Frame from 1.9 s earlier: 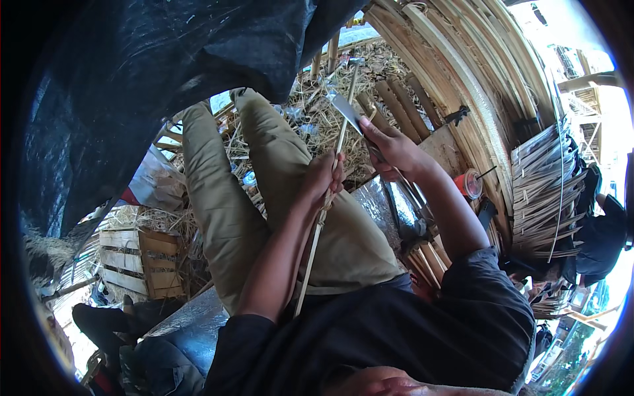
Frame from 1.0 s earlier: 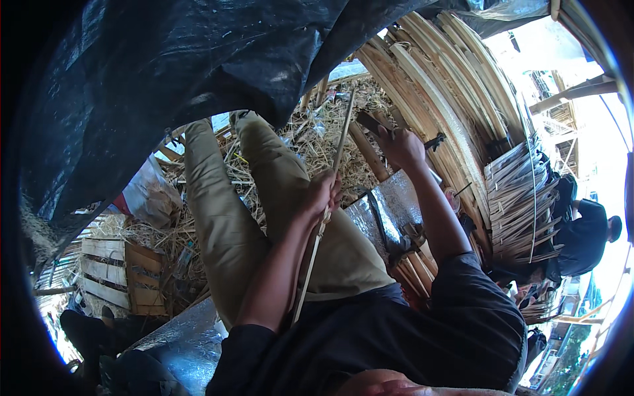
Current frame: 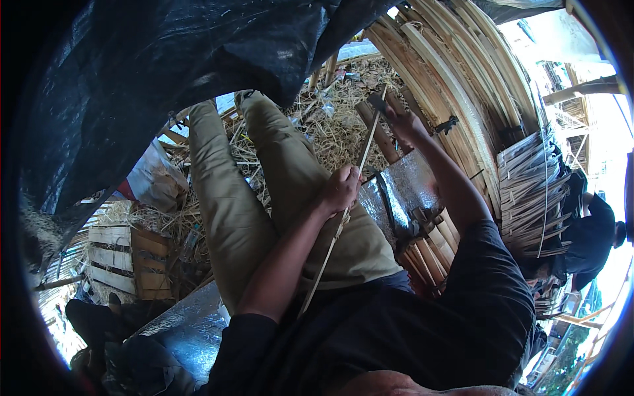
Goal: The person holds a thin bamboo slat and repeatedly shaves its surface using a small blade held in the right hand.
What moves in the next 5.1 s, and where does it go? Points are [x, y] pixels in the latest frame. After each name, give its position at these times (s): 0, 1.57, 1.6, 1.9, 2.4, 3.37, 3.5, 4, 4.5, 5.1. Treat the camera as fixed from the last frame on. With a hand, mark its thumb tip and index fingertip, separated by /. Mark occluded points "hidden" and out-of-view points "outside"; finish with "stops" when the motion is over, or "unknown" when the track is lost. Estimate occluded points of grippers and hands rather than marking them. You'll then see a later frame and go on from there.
metal knife: [390, 114] [384, 110] [375, 116] [371, 119] [371, 121] [378, 118] [371, 123] [376, 125] [383, 138] [378, 132]
right hand: [386, 108]/[393, 120] [375, 106]/[383, 125] [374, 106]/[381, 123] [371, 107]/[382, 130] [371, 108]/[385, 131] [375, 111]/[384, 128] [371, 113]/[381, 128] [375, 113]/[389, 144] [379, 122]/[395, 149] [386, 114]/[391, 142]

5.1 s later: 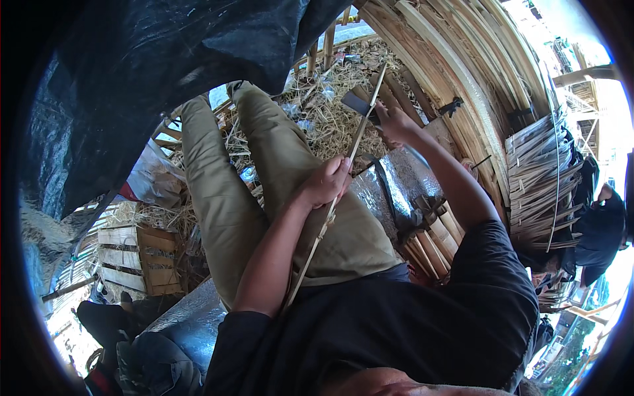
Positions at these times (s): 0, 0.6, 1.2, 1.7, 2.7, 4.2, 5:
thin bamboo slat: [342, 185] [336, 183] [335, 185] [338, 183] [334, 181] [336, 161] [340, 164]
metal knife: [374, 116] [369, 119] [366, 120] [372, 114] [366, 118] [404, 130] [377, 88]
left hand: [349, 159]/[351, 172] [342, 153]/[347, 169] [343, 153]/[346, 169] [346, 150]/[349, 163] [344, 148]/[351, 160] [339, 141]/[344, 157] [346, 148]/[346, 163]
right hand: [382, 96]/[389, 126] [372, 111]/[375, 135] [370, 108]/[383, 125] [374, 108]/[381, 117] [355, 116]/[368, 131] [398, 106]/[410, 146] [372, 84]/[386, 85]

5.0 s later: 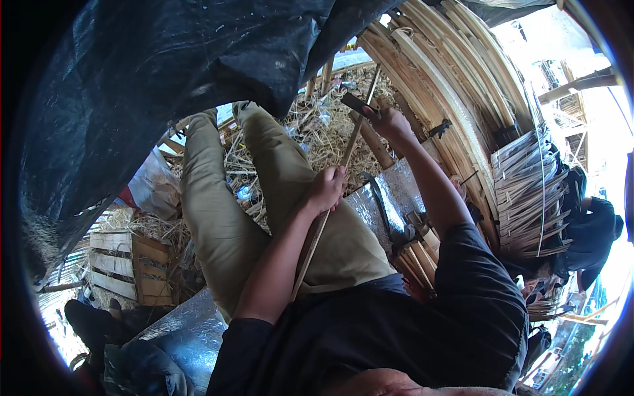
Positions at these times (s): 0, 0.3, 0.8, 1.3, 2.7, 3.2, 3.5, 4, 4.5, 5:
metal knife: [371, 114] [371, 125] [381, 121] [382, 107] [362, 137] [362, 141] [368, 137] [357, 144] [354, 144] [362, 146]
left hand: [344, 168]/[343, 182] [345, 176]/[345, 190] [343, 181]/[342, 195] [346, 178]/[344, 193] [340, 178]/[341, 191] [341, 181]/[345, 191] [341, 176]/[344, 186] [340, 178]/[347, 188] [339, 175]/[347, 181] [339, 175]/[347, 180]
right hand: [367, 110]/[380, 111] [368, 122]/[379, 137] [377, 119]/[383, 132] [378, 106]/[384, 108] [366, 128]/[372, 152] [364, 132]/[374, 154] [367, 129]/[375, 151] [359, 133]/[368, 159] [357, 133]/[366, 158] [366, 136]/[370, 160]

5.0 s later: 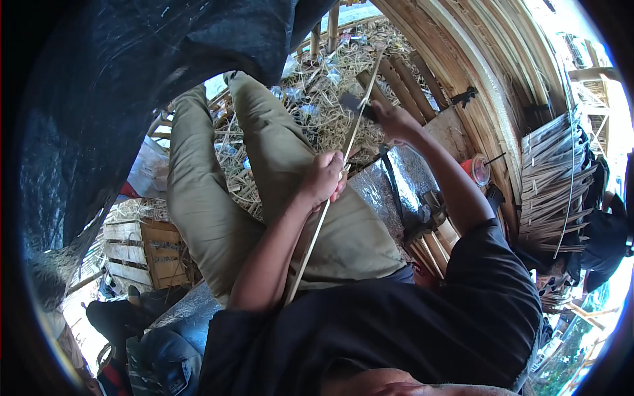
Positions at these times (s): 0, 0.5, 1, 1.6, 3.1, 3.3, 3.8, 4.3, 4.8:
thin bamboo slat: [339, 172] [339, 172] [340, 173] [334, 172] [327, 171] [325, 175] [334, 193] stops
metal knife: [373, 114] [368, 115] [365, 118] [362, 113] [409, 113] [414, 116] [382, 135] [374, 144] [392, 111]
left hand: [343, 152]/[354, 155] [342, 151]/[353, 155] [342, 150]/[354, 153] [338, 147]/[351, 151] [337, 140]/[351, 139] [337, 143]/[350, 149] [349, 162]/[347, 177] [356, 178]/[348, 181] [356, 181]/[345, 182]
right hand: [377, 103]/[383, 130] [370, 106]/[380, 131] [371, 107]/[378, 135] [359, 111]/[368, 139] [398, 123]/[414, 120] [406, 128]/[413, 119] [386, 140]/[394, 136] [376, 147]/[376, 143] [392, 118]/[392, 118]

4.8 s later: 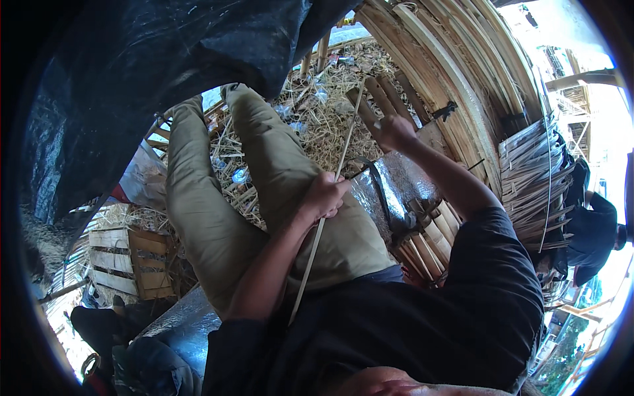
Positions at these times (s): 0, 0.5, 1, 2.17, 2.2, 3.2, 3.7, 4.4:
thin bamboo slat: [330, 198] [329, 197] [328, 201] [326, 213] [325, 213] [326, 212] [331, 209] [335, 208]
metal knife: [379, 126] [371, 127] [373, 97] [390, 104] [391, 104] [391, 107] [390, 119] [385, 132]
left hand: [349, 187]/[339, 187] [347, 180]/[341, 182] [339, 169]/[338, 189] [336, 194]/[342, 202] [336, 195]/[342, 203] [336, 188]/[339, 201] [339, 190]/[341, 204] [342, 191]/[344, 206]
right hand: [380, 132]/[379, 132] [374, 128]/[376, 124] [371, 102]/[381, 102] [386, 101]/[397, 121] [387, 101]/[398, 120] [383, 105]/[397, 121] [388, 117]/[401, 136] [380, 133]/[392, 149]

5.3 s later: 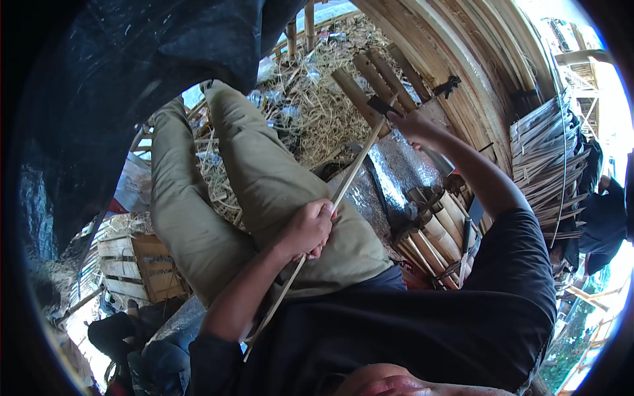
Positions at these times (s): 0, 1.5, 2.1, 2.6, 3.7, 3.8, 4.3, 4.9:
metal knife: [394, 116] [404, 113] [384, 125] [380, 127] [389, 123] [382, 128] [388, 122] [370, 133]
right hand: [388, 115]/[400, 131] [401, 102]/[411, 128] [383, 114]/[397, 146] [376, 118]/[393, 147] [385, 113]/[401, 143] [377, 118]/[394, 149] [378, 116]/[391, 148] [375, 127]/[384, 146]

